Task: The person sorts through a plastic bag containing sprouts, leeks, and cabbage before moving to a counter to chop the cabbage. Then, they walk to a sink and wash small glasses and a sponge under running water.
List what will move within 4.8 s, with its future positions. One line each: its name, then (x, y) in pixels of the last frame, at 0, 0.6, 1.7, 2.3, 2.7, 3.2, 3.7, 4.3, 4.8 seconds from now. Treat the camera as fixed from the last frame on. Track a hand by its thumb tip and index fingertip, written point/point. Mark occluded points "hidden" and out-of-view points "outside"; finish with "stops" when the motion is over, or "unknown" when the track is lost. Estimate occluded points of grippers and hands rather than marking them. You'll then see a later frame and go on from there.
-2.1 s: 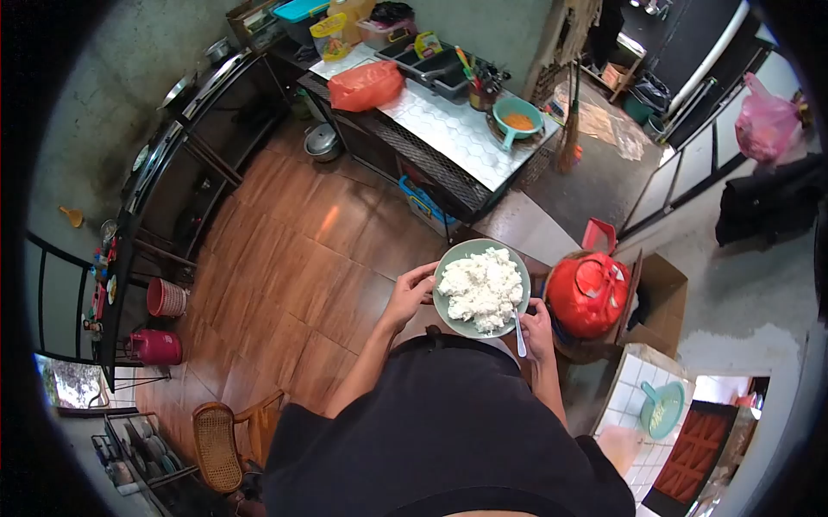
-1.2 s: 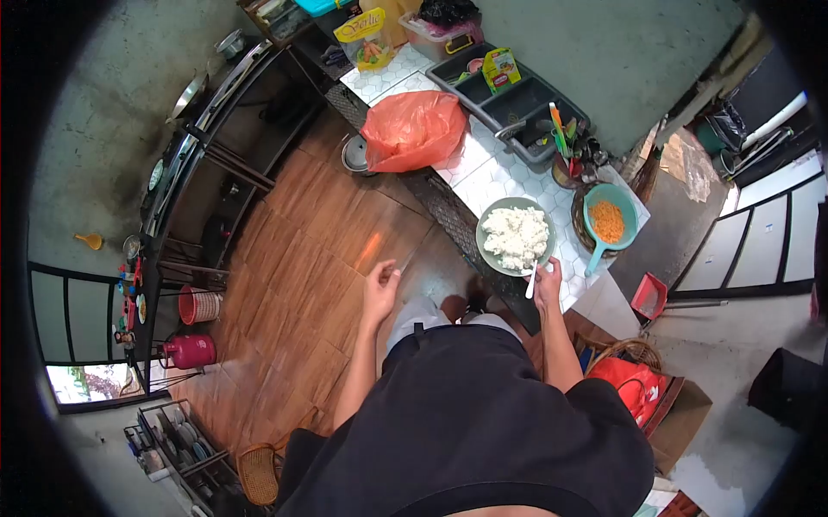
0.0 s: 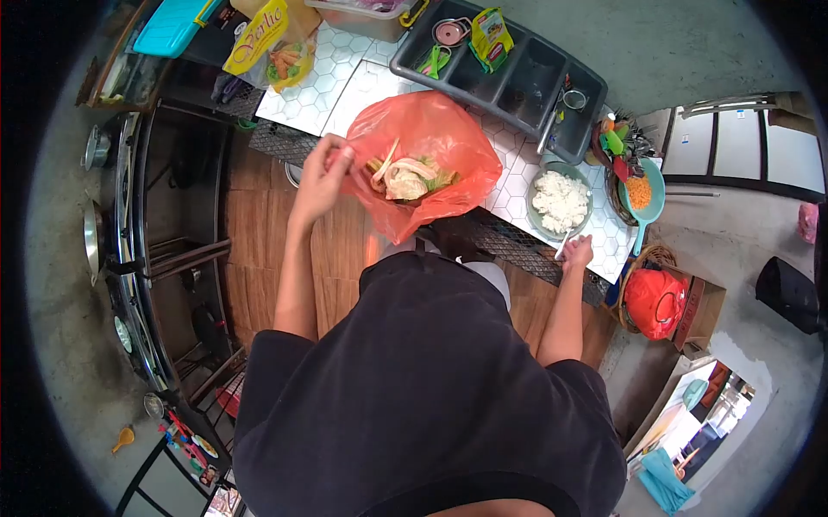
orange-red plastic bag of vegetables: (420, 163) (416, 154) (435, 158) (418, 148) (433, 148) (427, 156) (424, 153) (404, 138) (399, 158)
clear plastic bag of bean sprouts: hidden hidden hidden hidden hidden hidden hidden (447, 164) (480, 177)
pale cabbage wedge: (406, 182) (400, 179) (441, 144) (415, 170) (451, 149) (426, 158) (401, 172) stops
left hand: (358, 159)/(352, 162) (358, 125)/(358, 124) (367, 127)/(369, 123) (348, 116)/(347, 115) (356, 129)/(355, 125) (349, 145)/(347, 146) (352, 134)/(350, 136) (355, 108)/(348, 107) (446, 183)/(442, 152)
right hand: (586, 235)/(578, 234) (418, 192)/(406, 162) (440, 163)/(467, 159) (419, 185)/(428, 155) (453, 177)/(455, 156) (426, 179)/(425, 155) (374, 146)/(373, 134) (472, 144)/(452, 140) (522, 162)/(467, 139)

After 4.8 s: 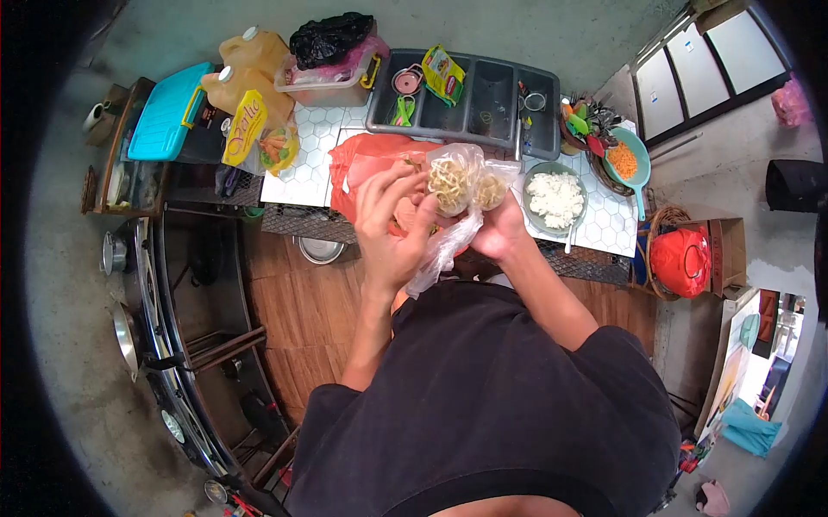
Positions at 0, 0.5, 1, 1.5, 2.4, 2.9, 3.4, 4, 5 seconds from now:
clear plastic bag of bean sprouts: (463, 191) (468, 195) (455, 203) (459, 220) (434, 226) (446, 217) (426, 301) (561, 321) (575, 250)
left hand: (432, 200)/(421, 176) (436, 202)/(426, 190) (461, 217)/(445, 185) (439, 221)/(439, 197) (396, 183)/(411, 178) (426, 208)/(433, 202) (286, 316)/(258, 318) (314, 423)/(380, 384) (593, 282)/(587, 257)
right hand: (493, 166)/(443, 164) (498, 174)/(452, 171) (478, 196)/(458, 204) (494, 183)/(486, 186) (490, 186)/(481, 178) (471, 213)/(463, 192) (630, 295)/(627, 250) (694, 369)/(707, 345) (547, 271)/(539, 241)

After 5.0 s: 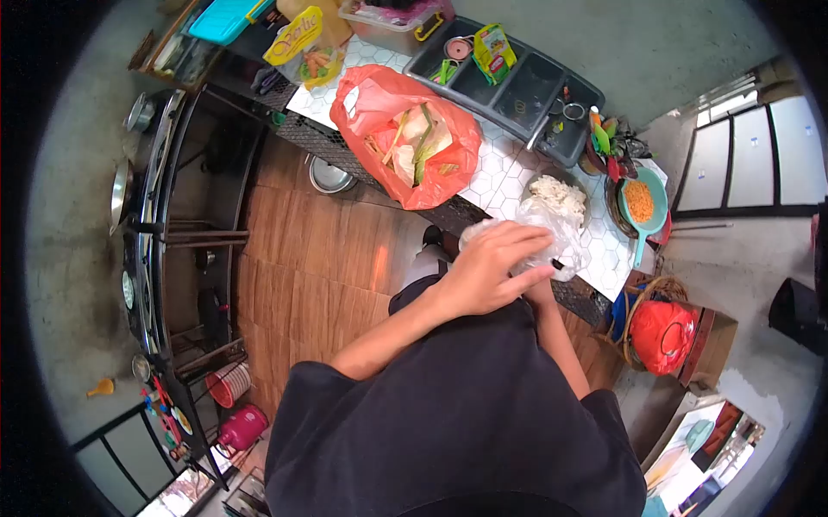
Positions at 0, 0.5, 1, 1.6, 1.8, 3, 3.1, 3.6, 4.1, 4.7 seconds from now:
clear plastic bag of bean sprouts: (541, 242) (361, 319) (264, 391) (219, 415) (226, 416) hidden hidden hidden hidden hidden
left hand: (540, 273)/(545, 245) (354, 306)/(369, 291) (256, 403)/(262, 387) (225, 411)/(223, 407) (226, 417)/(225, 413) (243, 382)/(245, 381) (211, 382)/(209, 375) (199, 359)/(195, 344) (221, 352)/(221, 341) (305, 331)/(318, 326)
right hand: (508, 257)/(512, 226) (376, 311)/(352, 284) (277, 388)/(261, 386) (218, 412)/(206, 420) (203, 414)/(194, 414) (190, 396)/(195, 394) (188, 386)/(193, 387) (203, 358)/(199, 346) (243, 333)/(235, 317) (327, 332)/(320, 318)

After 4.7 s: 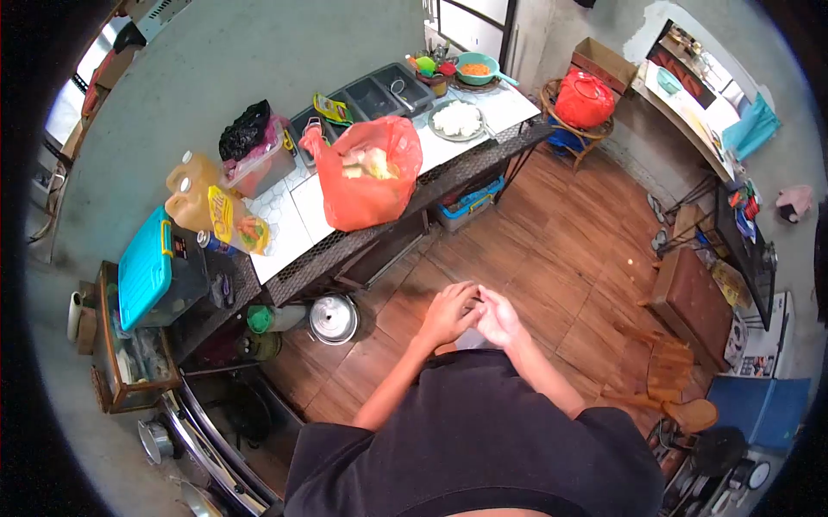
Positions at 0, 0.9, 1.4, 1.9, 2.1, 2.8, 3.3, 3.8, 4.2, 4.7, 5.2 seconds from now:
orange-red plastic bag of vegetables: (367, 172) (362, 164) (372, 163) (365, 159) (363, 160) (381, 167) (367, 156) (364, 156) stops
bunch of green leeks: hidden hidden hidden hidden hidden hidden (370, 213) (364, 181) (370, 141) (372, 147) (373, 133)
left hand: (476, 306)/(475, 288) (328, 142)/(302, 148) (323, 148)/(322, 146) (322, 149)/(318, 147) (315, 150)/(313, 149) (320, 142)/(318, 131) (329, 158)/(326, 150) (324, 158)/(320, 148) (320, 154)/(314, 146) (319, 149)/(314, 143) (320, 147)/(314, 141)
right hand: (484, 288)/(469, 290) (389, 151)/(381, 138) (421, 134)/(422, 130) (371, 196)/(363, 193) (380, 192)/(367, 189) (389, 158)/(387, 156) (385, 209)/(383, 210) (374, 178)/(371, 170) (390, 133)/(381, 130) (390, 139)/(381, 137) (397, 128)/(384, 122)

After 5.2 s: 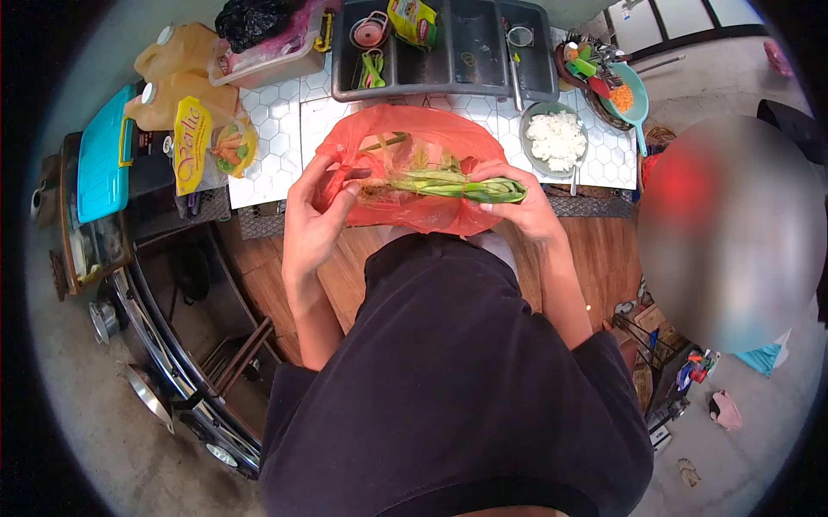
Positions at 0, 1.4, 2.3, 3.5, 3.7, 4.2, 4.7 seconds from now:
orange-red plastic bag of vegetables: (410, 167) (449, 154) (443, 163) (388, 157) (374, 148) (309, 153) (304, 169)
bunch of green leeks: (446, 187) (563, 203) (448, 171) (429, 154) (412, 148) (314, 151) (279, 197)
left hand: (352, 184)/(346, 154) (436, 179)/(448, 150) (405, 166)/(385, 114) (289, 138)/(257, 101) (242, 116)/(212, 80) (182, 141)/(158, 118) (263, 258)/(223, 254)
right hand: (485, 208)/(474, 182) (532, 198)/(533, 185) (442, 184)/(451, 157) (486, 177)/(477, 160) (480, 148)/(465, 130) (409, 136)/(398, 120) (439, 205)/(438, 218)

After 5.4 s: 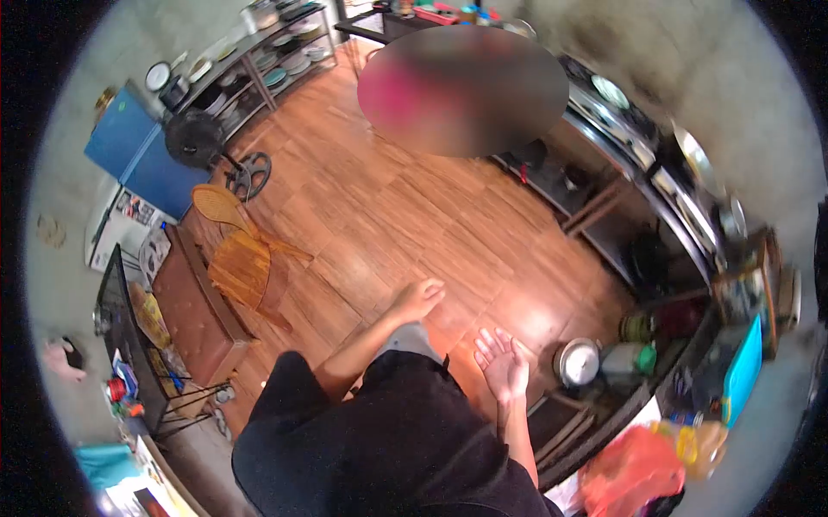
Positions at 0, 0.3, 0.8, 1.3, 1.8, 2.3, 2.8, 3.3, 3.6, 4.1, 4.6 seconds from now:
white plate with green leaf pattern: hidden hidden hidden hidden hidden hidden (283, 42) (286, 39) (290, 39) (302, 46) (317, 47)
left hand: (445, 297)/(444, 289) (374, 255)/(376, 253) (301, 148)/(305, 150) (263, 101)/(266, 106) (274, 44)/(274, 48) (291, 41)/(292, 42) (287, 43)/(283, 43) (283, 42)/(282, 40) (284, 44)/(285, 42) (288, 40)/(291, 40) (322, 31)/(328, 35)
right hand: (518, 340)/(500, 333) (440, 236)/(429, 237) (377, 126)/(371, 130) (294, 64)/(292, 71) (295, 47)/(296, 50) (304, 51)/(304, 53) (316, 53)/(315, 55) (312, 55)/(311, 58) (303, 55)/(302, 58) (298, 53)/(301, 58) (304, 55)/(309, 62)

